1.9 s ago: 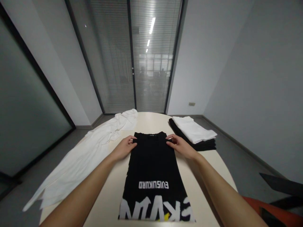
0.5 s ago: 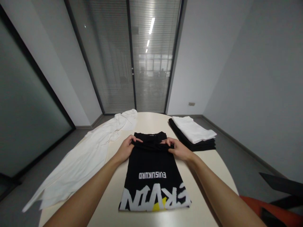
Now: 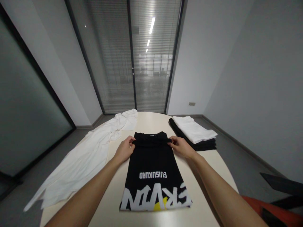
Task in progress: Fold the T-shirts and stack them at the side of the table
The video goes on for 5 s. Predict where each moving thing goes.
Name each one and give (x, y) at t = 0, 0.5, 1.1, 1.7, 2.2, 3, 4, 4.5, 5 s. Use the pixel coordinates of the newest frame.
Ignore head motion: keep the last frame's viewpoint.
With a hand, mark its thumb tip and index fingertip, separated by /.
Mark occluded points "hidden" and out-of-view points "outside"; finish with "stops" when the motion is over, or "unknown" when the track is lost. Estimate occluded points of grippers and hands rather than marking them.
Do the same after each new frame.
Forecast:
black printed T-shirt: (153, 172) (153, 168) (153, 167) (153, 162) stops
left hand: (134, 145)/(136, 142) (135, 143)/(134, 139) (134, 142)/(137, 140) (136, 142)/(137, 133) (148, 158)/(151, 146) (168, 210)/(187, 198) (143, 146)/(142, 138) (138, 139)/(139, 135) (139, 138)/(138, 134)
right hand: (168, 143)/(169, 145) (167, 141)/(167, 136) (167, 141)/(164, 140) (168, 140)/(164, 136) (162, 149)/(160, 140) (164, 146)/(161, 140) (161, 147)/(162, 138) (165, 141)/(165, 133) (165, 141)/(162, 133)

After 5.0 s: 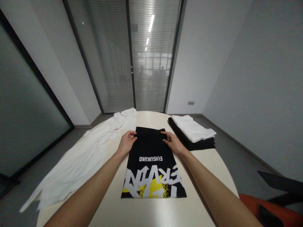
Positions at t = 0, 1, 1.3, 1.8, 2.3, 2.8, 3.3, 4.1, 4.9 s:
black printed T-shirt: (152, 162) (153, 164) (153, 170) (154, 175) (154, 175) (154, 174) (154, 157) stops
left hand: (137, 138)/(136, 133) (136, 141)/(138, 137) (134, 154)/(138, 149) (132, 190)/(138, 181) (141, 175)/(140, 177) (136, 156)/(135, 155) (136, 144)/(136, 141) (134, 169)/(137, 168) (141, 164)/(149, 147)
right hand: (164, 140)/(161, 132) (166, 141)/(162, 133) (170, 153)/(165, 145) (178, 186)/(167, 174) (167, 161)/(167, 161) (169, 156)/(171, 155) (166, 141)/(166, 139) (164, 172)/(161, 162) (154, 158)/(151, 142)

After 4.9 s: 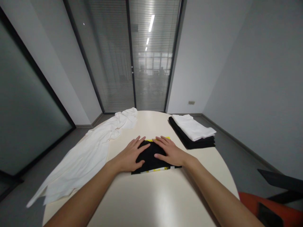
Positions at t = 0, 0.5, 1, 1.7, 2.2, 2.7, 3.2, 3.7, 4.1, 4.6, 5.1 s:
black printed T-shirt: (153, 156) (153, 155) (157, 157) (160, 157) (160, 157) (161, 157) (161, 157) (161, 154) (172, 142) (188, 118) (190, 124)
left hand: (143, 161)/(150, 145) (143, 163)/(147, 145) (150, 161)/(149, 158) (156, 169)/(159, 152) (155, 163)/(157, 146) (153, 160)/(153, 143) (156, 164)/(156, 146) (159, 166)/(159, 148) (153, 155)/(150, 144) stops
right hand: (155, 155)/(153, 140) (170, 174)/(160, 153) (175, 142)/(172, 134) (166, 139)/(169, 142) (160, 145)/(158, 137) (162, 144)/(162, 136) (165, 144)/(171, 147) (165, 141)/(169, 140) (172, 128)/(174, 124) (186, 104)/(188, 102) (194, 117)/(197, 112)

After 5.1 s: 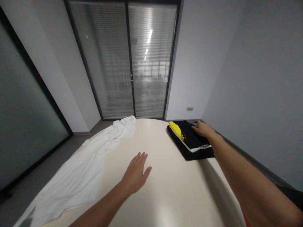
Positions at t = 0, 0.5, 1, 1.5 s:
loose white T-shirt: (81, 167) (81, 167) (80, 168) (94, 174)
left hand: (150, 167)/(147, 155) (150, 168)/(147, 155) (113, 152)/(110, 146) (127, 157)/(129, 157)
right hand: (192, 126)/(194, 122) (181, 130)/(183, 127) (160, 149)/(160, 146) (160, 151)/(159, 150)

